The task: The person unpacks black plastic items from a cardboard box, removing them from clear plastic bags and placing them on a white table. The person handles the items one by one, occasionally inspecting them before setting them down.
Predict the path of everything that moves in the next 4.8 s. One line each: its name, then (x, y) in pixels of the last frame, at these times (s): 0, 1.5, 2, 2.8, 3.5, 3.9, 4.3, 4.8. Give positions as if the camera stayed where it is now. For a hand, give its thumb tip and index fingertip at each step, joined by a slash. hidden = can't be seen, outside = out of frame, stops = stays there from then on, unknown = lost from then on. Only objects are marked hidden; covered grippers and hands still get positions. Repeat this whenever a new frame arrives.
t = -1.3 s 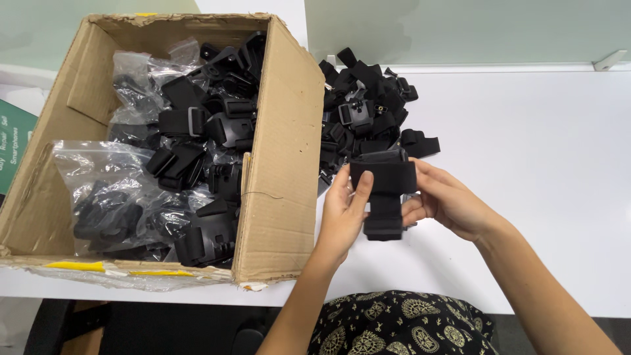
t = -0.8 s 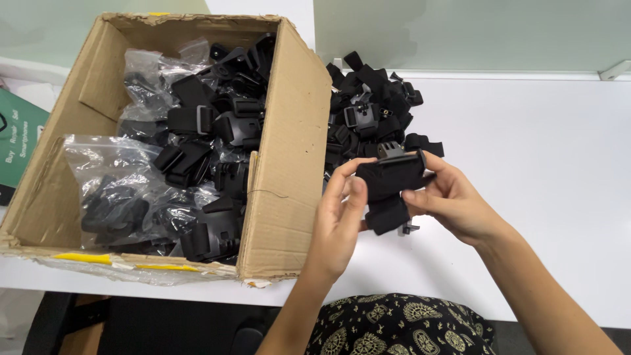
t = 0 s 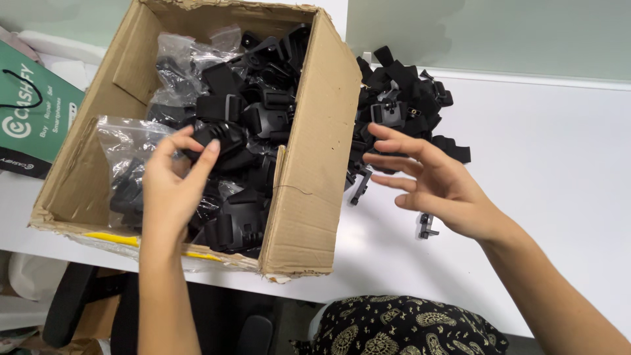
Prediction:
black phone clamp: (361, 185) (361, 185) (447, 186) (257, 37) (236, 37) stops
black phone clamp: (427, 226) (437, 215) (434, 214) (422, 190) (414, 196) (419, 191) (416, 186) (375, 170)
left hand: (218, 149)/(208, 149) (410, 211)/(406, 205) (418, 225)/(438, 192) (253, 53)/(245, 33) (222, 41)/(224, 7) (336, 106)/(337, 80) (344, 144)/(355, 114) (358, 174)/(373, 151)
right hand: (401, 198)/(380, 147) (421, 226)/(451, 202) (426, 219)/(449, 190) (414, 177)/(439, 136) (411, 216)/(414, 195) (418, 226)/(408, 192) (420, 199)/(422, 178) (387, 174)/(374, 164)

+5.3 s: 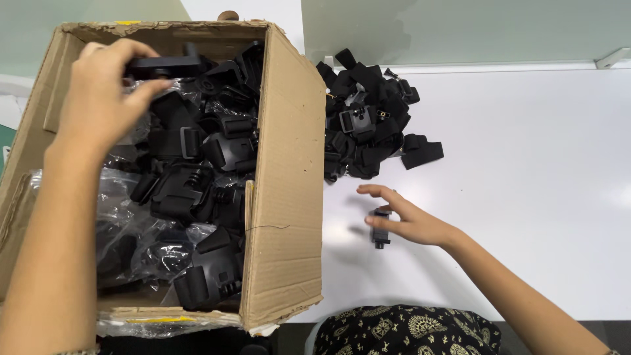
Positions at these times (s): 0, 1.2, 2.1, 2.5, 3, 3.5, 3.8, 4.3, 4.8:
black phone clamp: (381, 228) (260, 88) (151, 73) (133, 85) (141, 83) (136, 87) (136, 87) hidden hidden
black strap piece: (424, 155) (424, 155) (424, 155) (408, 149) (399, 182) (393, 131) (309, 58) (130, 78) (119, 82)
folded black strap: (414, 143) (414, 143) hidden hidden (425, 163) (372, 161) stops
left hand: (168, 88)/(153, 59) (113, 47)/(149, 75) (146, 85)/(144, 87) (146, 91)/(106, 77) (128, 90)/(115, 86) (97, 54)/(88, 59) (81, 43)/(82, 34) (106, 95)/(120, 71) (100, 113)/(97, 79)
right hand: (367, 220)/(359, 190) (264, 114)/(273, 76) (372, 98)/(373, 85) (396, 157)/(405, 137) (397, 194)/(408, 177) (405, 137)/(409, 141) (326, 68)/(339, 81) (164, 81)/(183, 73) (181, 80)/(189, 76)

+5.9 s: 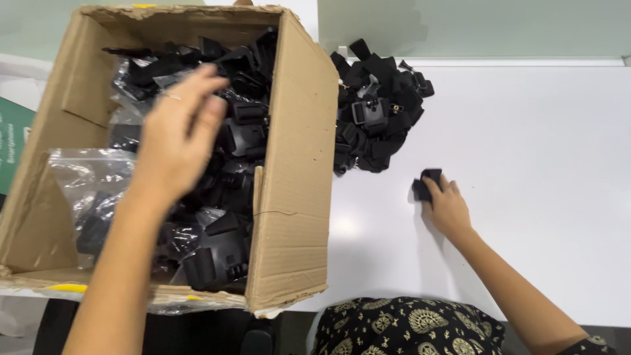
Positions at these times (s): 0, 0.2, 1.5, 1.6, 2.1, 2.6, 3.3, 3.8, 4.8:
folded black strap: (427, 184) (421, 187) (137, 107) (150, 106) (150, 106) (150, 106) hidden hidden hidden
black head strap mount: (371, 112) (371, 112) (371, 112) (371, 112) (368, 120) (372, 123) (426, 53) (178, 75) (97, 107)
left hand: (215, 104)/(217, 86) (112, 73)/(120, 69) (89, 86)/(112, 102) (101, 84)/(122, 98) (123, 90)/(144, 105) (112, 85)/(142, 102) (64, 68)/(123, 80) (122, 115)/(108, 50) (113, 103)/(54, 86)
right hand: (425, 205)/(427, 179) (434, 199)/(426, 177) (344, 116)/(347, 101) (367, 128)/(374, 108) (374, 146)/(363, 103) (373, 151)/(381, 116) (433, 77)/(426, 57) (186, 107)/(181, 59) (207, 84)/(208, 73)

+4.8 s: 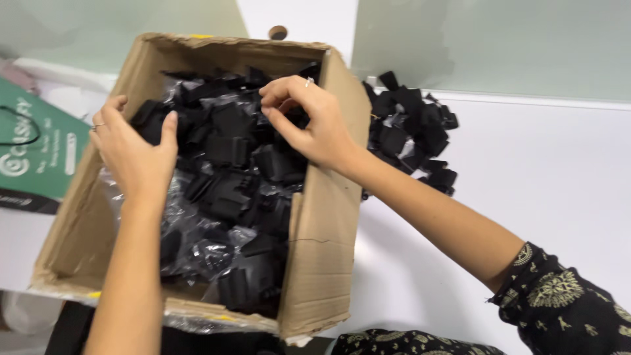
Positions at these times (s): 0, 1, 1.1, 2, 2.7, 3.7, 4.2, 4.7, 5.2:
black head strap mount: (439, 178) (429, 182) (431, 183) (359, 116) (183, 172) hidden hidden (179, 164) (179, 164)
black head strap mount: hidden (382, 168) (382, 168) (382, 168) (382, 168) (382, 168) (370, 175) (409, 171) (248, 174)
left hand: (170, 119)/(122, 101) (382, 183)/(373, 146) (377, 179)/(363, 143) (116, 121)/(136, 133) (115, 130)/(135, 145) (231, 142)/(226, 133) (211, 137)/(214, 133) (146, 125)/(165, 124) (71, 129)/(122, 141)
right hand: (269, 111)/(271, 101) (413, 197)/(428, 172) (418, 201)/(428, 178) (351, 143)/(355, 92) (201, 200)/(169, 173) (373, 192)/(386, 143) (359, 189)/(356, 159) (422, 154)/(413, 145) (256, 198)/(240, 159)

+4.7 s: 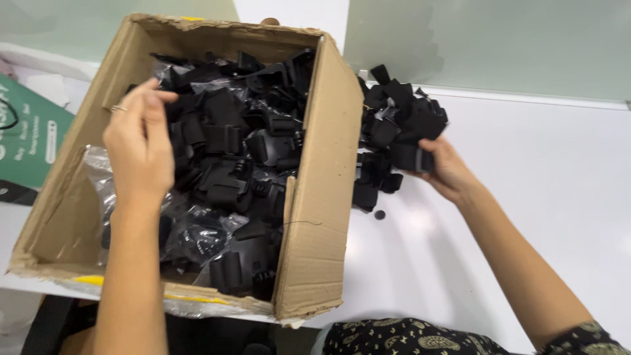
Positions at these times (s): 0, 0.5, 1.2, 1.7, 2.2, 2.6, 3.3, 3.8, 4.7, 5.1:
black head strap mount: (409, 156) (257, 143) (187, 197) stops
black elastic strap: hidden hidden (377, 166) (377, 166) (379, 177) (391, 175) (429, 145) (125, 129) (174, 129) (174, 129)
left hand: (151, 93)/(168, 97) (71, 98)/(121, 117) (105, 95)/(135, 106) (127, 93)/(155, 105) (123, 92)/(156, 109) (93, 95)/(142, 103) (71, 91)/(132, 97) outside/(56, 123) (114, 97)/(151, 118) (116, 89)/(156, 116)
right hand: (422, 139)/(412, 131) (262, 170)/(247, 129) (206, 218)/(184, 208) (374, 200)/(388, 145) (379, 207)/(378, 170) (402, 179)/(395, 176) (464, 135)/(441, 134) (201, 139)/(180, 124) (379, 137)/(379, 125) (379, 225)/(380, 207)

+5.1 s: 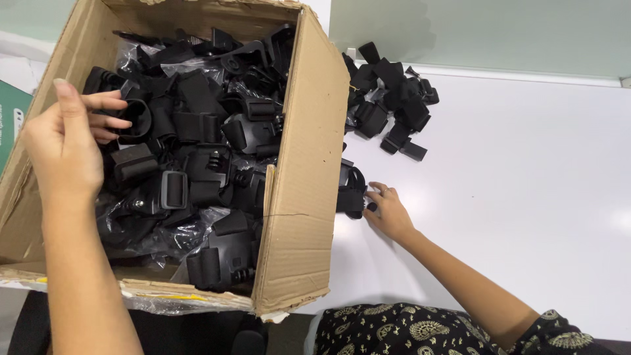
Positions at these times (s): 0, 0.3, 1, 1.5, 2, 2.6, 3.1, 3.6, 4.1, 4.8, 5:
small round black knob: (372, 206) (384, 202) hidden hidden hidden hidden hidden hidden hidden hidden hidden
black phone clamp: (414, 151) (414, 151) (415, 149) (408, 154) (226, 15) (213, 42) stops
black head strap mount: (351, 193) (351, 193) (351, 193) (351, 193) (351, 193) (351, 193) (363, 197) (409, 155) (11, 200) (93, 181) (106, 180)
left hand: (61, 81)/(116, 110) (59, 83)/(116, 112) (58, 87)/(116, 111) (58, 86)/(120, 108) (46, 88)/(107, 110) (42, 88)/(105, 110) (22, 93)/(94, 109) outside/(51, 140) outside/(12, 189) (56, 178)/(61, 147) (82, 172)/(82, 141)
right hand: (366, 214)/(366, 196) (374, 208)/(375, 197) (411, 159)/(423, 150) (405, 159)/(409, 159) (234, 37)/(232, 10) (317, 87)/(317, 59) (355, 217)/(362, 175) (397, 149)/(421, 117) (72, 220)/outside (333, 108)/(335, 90) (348, 166)/(353, 142)

